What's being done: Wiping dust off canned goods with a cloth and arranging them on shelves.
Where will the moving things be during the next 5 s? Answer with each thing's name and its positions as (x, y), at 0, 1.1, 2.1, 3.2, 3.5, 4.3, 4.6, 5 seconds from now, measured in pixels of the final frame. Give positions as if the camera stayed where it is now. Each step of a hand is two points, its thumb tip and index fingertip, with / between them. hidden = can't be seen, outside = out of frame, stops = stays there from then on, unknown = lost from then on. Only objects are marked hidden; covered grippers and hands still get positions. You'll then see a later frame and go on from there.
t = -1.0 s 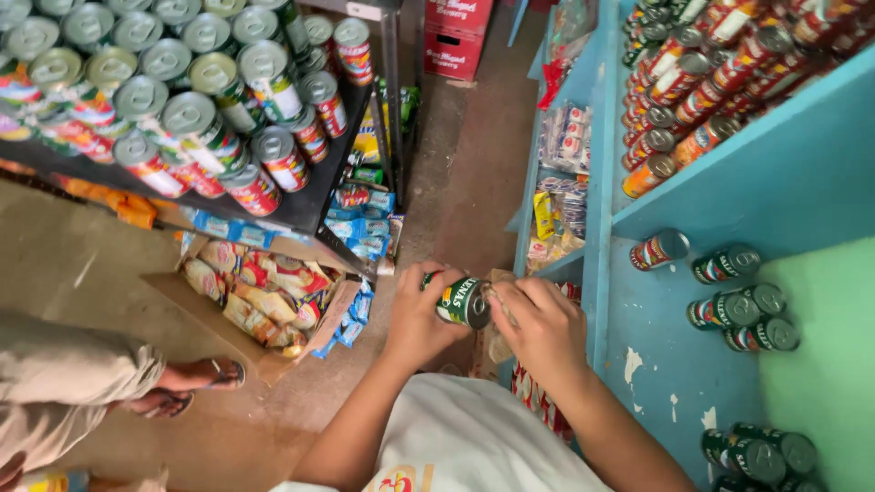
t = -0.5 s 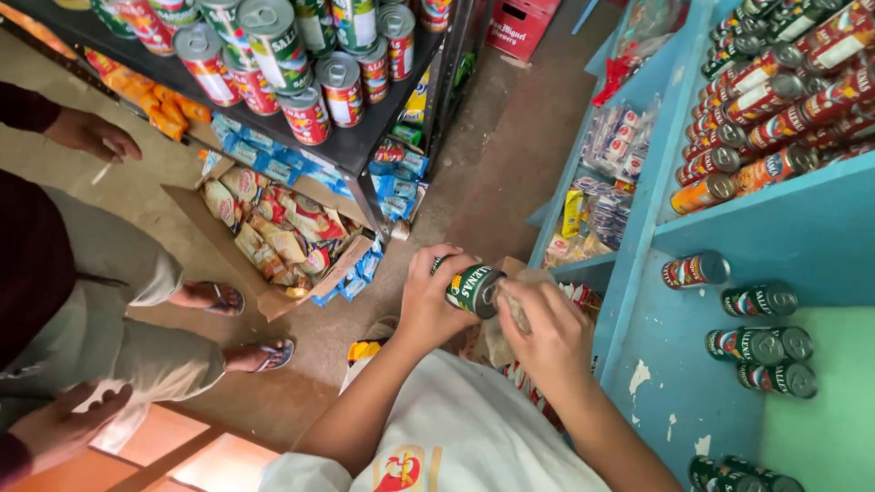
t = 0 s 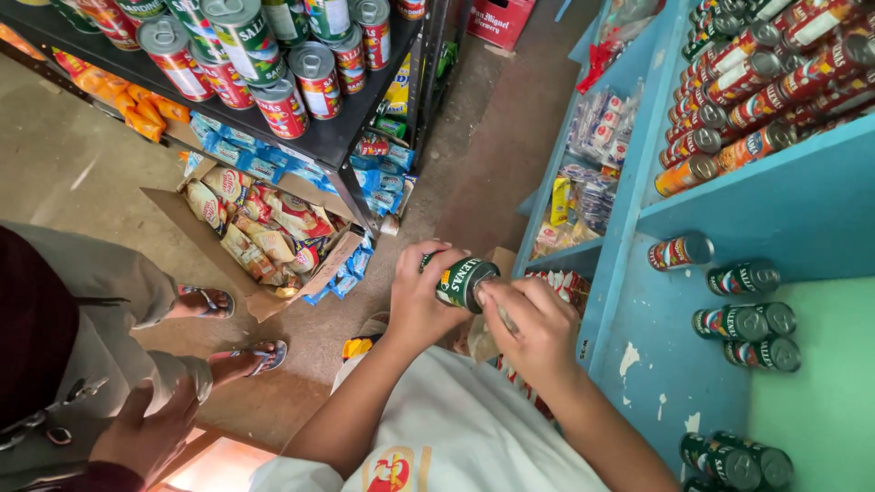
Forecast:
green sardine can: (462, 280) (454, 285) (442, 275) (455, 282) (460, 286) (461, 288) (462, 283) (464, 292)
beige cloth: (492, 328) (485, 324) (480, 340) (530, 255) (483, 342) (490, 322) (498, 348) (486, 330)
left hand: (478, 292)/(466, 254) (466, 301)/(460, 258) (449, 280)/(448, 252) (451, 305)/(457, 256) (464, 321)/(464, 263) (465, 315)/(465, 261) (465, 313)/(463, 258) (466, 323)/(467, 263)
right hand: (486, 298)/(479, 292) (478, 285)/(472, 280) (478, 307)/(470, 308) (491, 272)/(494, 277) (476, 305)/(467, 305) (495, 282)/(497, 281) (490, 282)/(492, 277) (482, 283)/(481, 283)

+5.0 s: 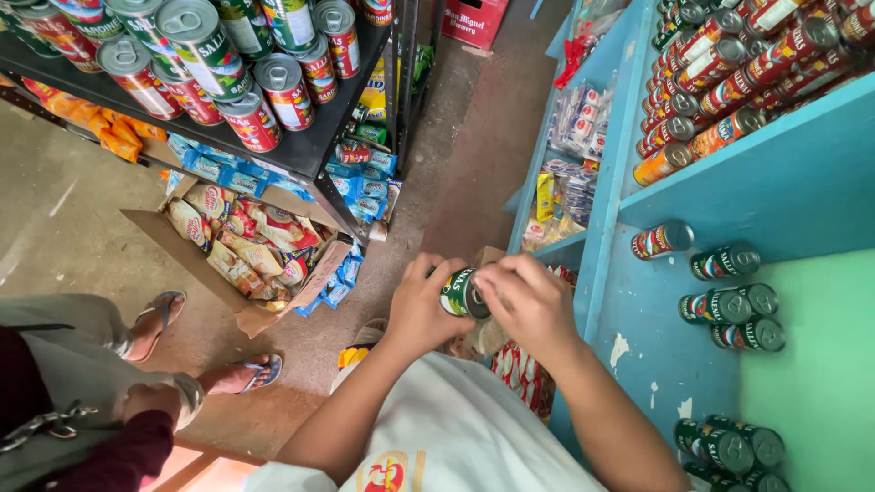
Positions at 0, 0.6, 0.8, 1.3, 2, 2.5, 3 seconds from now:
green sardine can: (462, 292) (458, 288) (462, 286) (469, 293) (469, 273) stops
beige cloth: (487, 328) (484, 330) (487, 335) (493, 339) (490, 328) (486, 317) (487, 297)
left hand: (466, 324)/(463, 264) (472, 305)/(460, 261) (472, 308)/(464, 260) (484, 317)/(466, 266) (473, 298)/(464, 249) (481, 297)/(474, 247) (477, 298)/(472, 250)
right hand: (479, 282)/(479, 282) (488, 296)/(483, 290) (492, 293)/(486, 287) (501, 292)/(494, 283) (492, 269)/(488, 265) (506, 258)/(504, 258) (486, 245)/(502, 242)

